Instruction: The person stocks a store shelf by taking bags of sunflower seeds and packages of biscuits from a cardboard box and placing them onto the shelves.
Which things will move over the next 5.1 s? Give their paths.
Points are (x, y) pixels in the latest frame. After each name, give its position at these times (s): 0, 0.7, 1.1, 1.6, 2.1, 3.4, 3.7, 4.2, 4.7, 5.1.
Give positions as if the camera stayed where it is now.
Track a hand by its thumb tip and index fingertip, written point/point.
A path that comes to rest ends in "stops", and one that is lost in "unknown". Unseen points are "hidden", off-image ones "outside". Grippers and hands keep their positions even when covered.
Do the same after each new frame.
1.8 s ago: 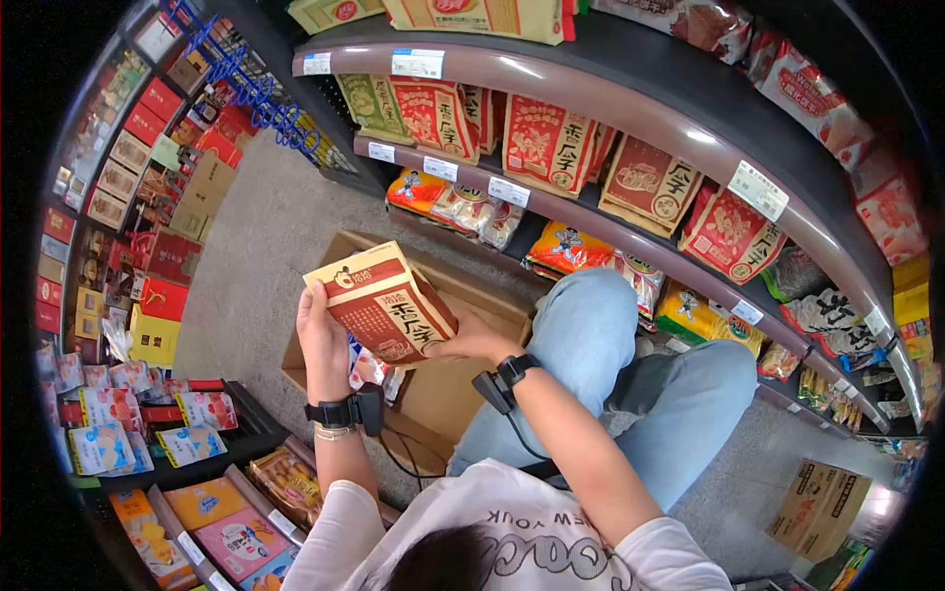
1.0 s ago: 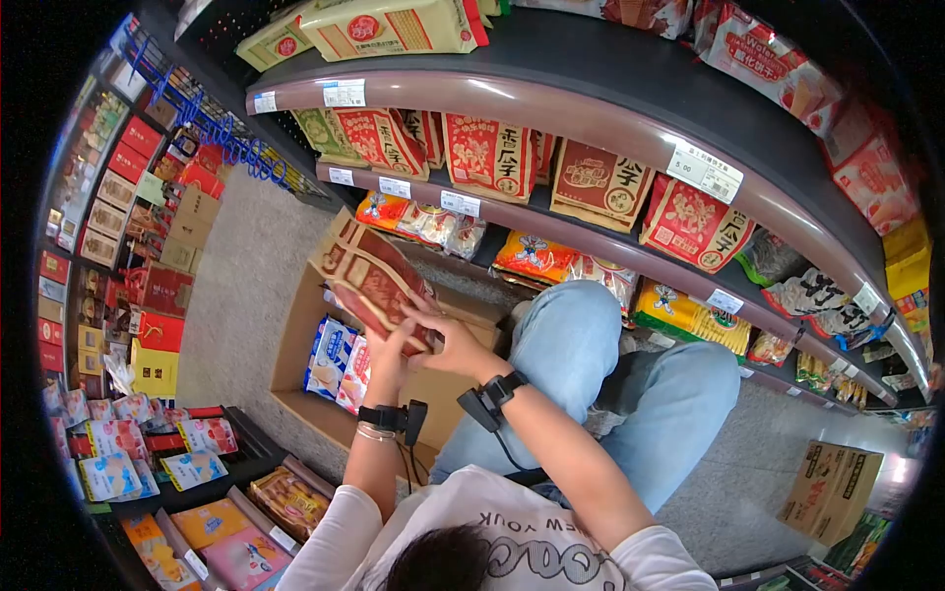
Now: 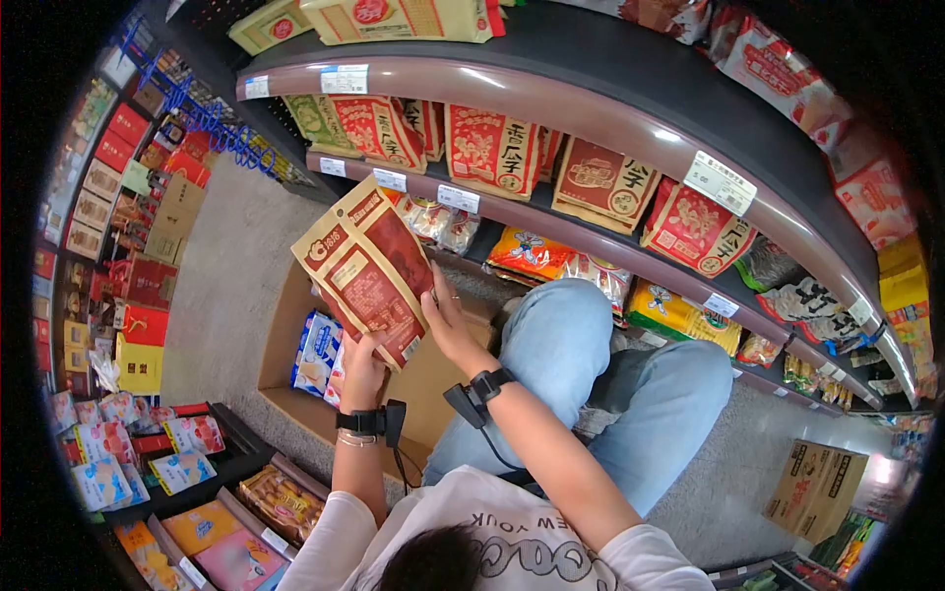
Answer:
brown and tan sunflower seed bag: (369, 272) (427, 276) (413, 285) (402, 269) (404, 271) (568, 222) (595, 200) (607, 186) (604, 188) (599, 189)
left hand: (378, 331)/(368, 296) (423, 323)/(405, 281) (384, 315)/(375, 288) (375, 313)/(371, 302) (351, 319)/(368, 304) (519, 248)/(516, 208) (560, 229)/(549, 171) (576, 188)/(562, 142) (568, 188)/(555, 142) (566, 219)/(552, 153)
right hand: (421, 294)/(434, 263) (423, 335)/(436, 276) (437, 323)/(421, 303) (438, 290)/(434, 280) (459, 279)/(443, 276) (586, 282)/(606, 228) (612, 248)/(639, 202) (636, 215)/(670, 181) (627, 218)/(662, 189) (612, 229)/(659, 192)

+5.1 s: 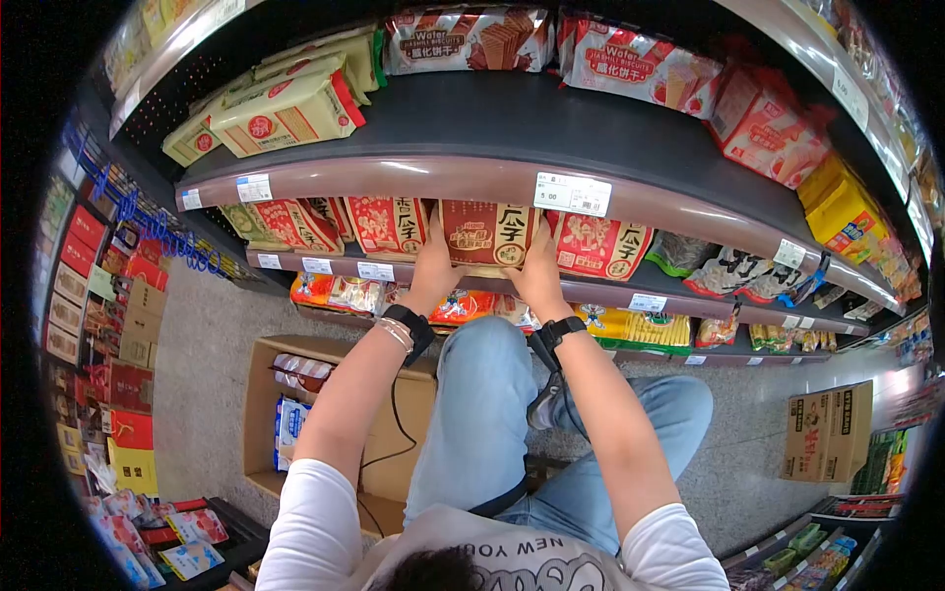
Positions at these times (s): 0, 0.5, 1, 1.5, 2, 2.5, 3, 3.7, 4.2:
left hand: (466, 266)/(438, 211) (464, 257)/(431, 206) (463, 252)/(430, 204) (464, 253)/(430, 205) (475, 253)/(438, 208) (415, 279)/(411, 272) (338, 433)/(341, 432) (315, 378)/(322, 388) (299, 383)/(308, 383)
right hand: (509, 264)/(542, 218) (509, 258)/(544, 215) (509, 255)/(546, 214) (512, 252)/(545, 212) (514, 262)/(543, 224) (485, 270)/(499, 275) (346, 413)/(354, 413) (344, 407)/(352, 405) (343, 400)/(354, 366)

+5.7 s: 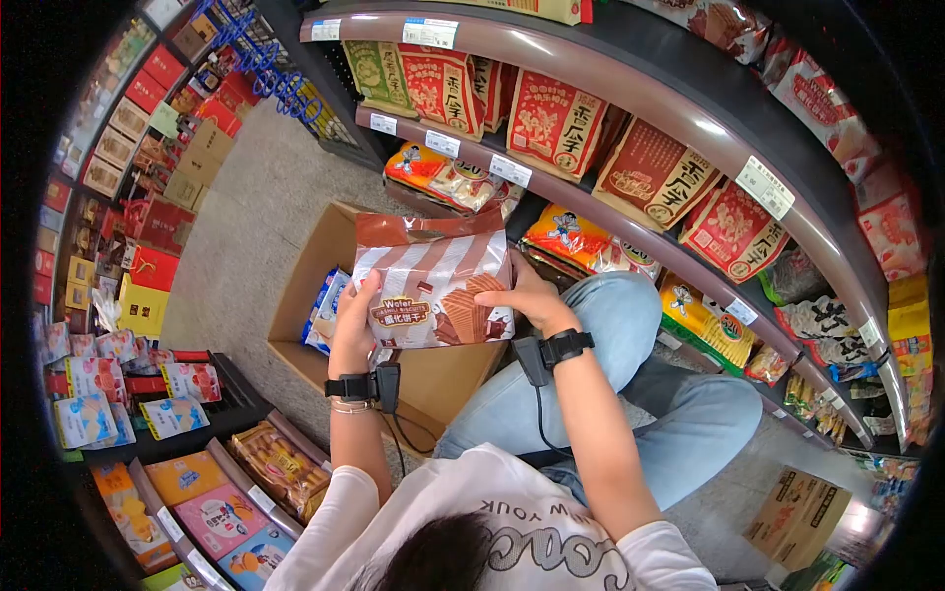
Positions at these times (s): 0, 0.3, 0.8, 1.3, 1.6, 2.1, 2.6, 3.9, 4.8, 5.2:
brown and white striped wafer biscuit package: (433, 282) (436, 265) (459, 280) (478, 290) (470, 293) (472, 289) (463, 276) (627, 290) (917, 281) (923, 300)
left hand: (374, 273)/(383, 265) (410, 258)/(360, 252) (431, 249)/(396, 231) (452, 281)/(444, 253) (437, 273)/(448, 255) (477, 302)/(447, 260) (466, 276)/(461, 267) (545, 411)/(534, 240) (913, 217)/(885, 149) (899, 300)/(917, 202)
right hand: (478, 299)/(490, 246) (459, 287)/(495, 239) (468, 330)/(483, 242) (501, 279)/(497, 255) (492, 296)/(499, 259) (470, 328)/(502, 258) (459, 333)/(491, 262) (630, 285)/(654, 217) (901, 296)/(907, 302) (904, 313)/(920, 334)

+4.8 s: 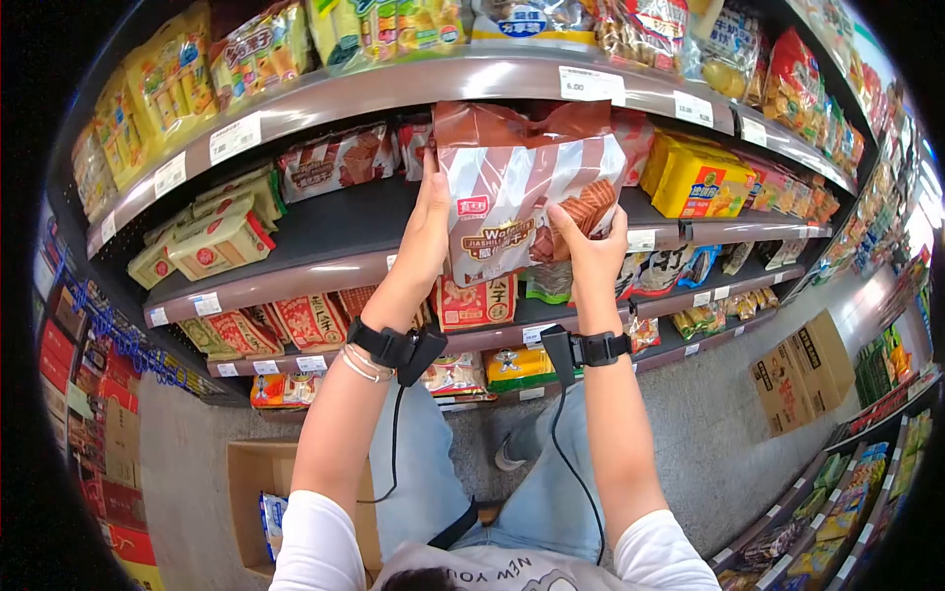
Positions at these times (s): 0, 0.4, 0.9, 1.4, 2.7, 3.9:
brown and white striped wafer biscuit package: (529, 192) (595, 177) (616, 168) (626, 169) (524, 215) hidden
left hand: (453, 177)/(435, 152) (564, 212)/(522, 130) (593, 187)/(548, 139) (590, 199)/(560, 139) (317, 529)/(313, 532) (291, 558)/(295, 559)
right hand: (554, 210)/(592, 196) (605, 203)/(660, 187) (629, 187)/(675, 172) (636, 189)/(678, 174) (307, 505)/(310, 503) (349, 451)/(352, 446)

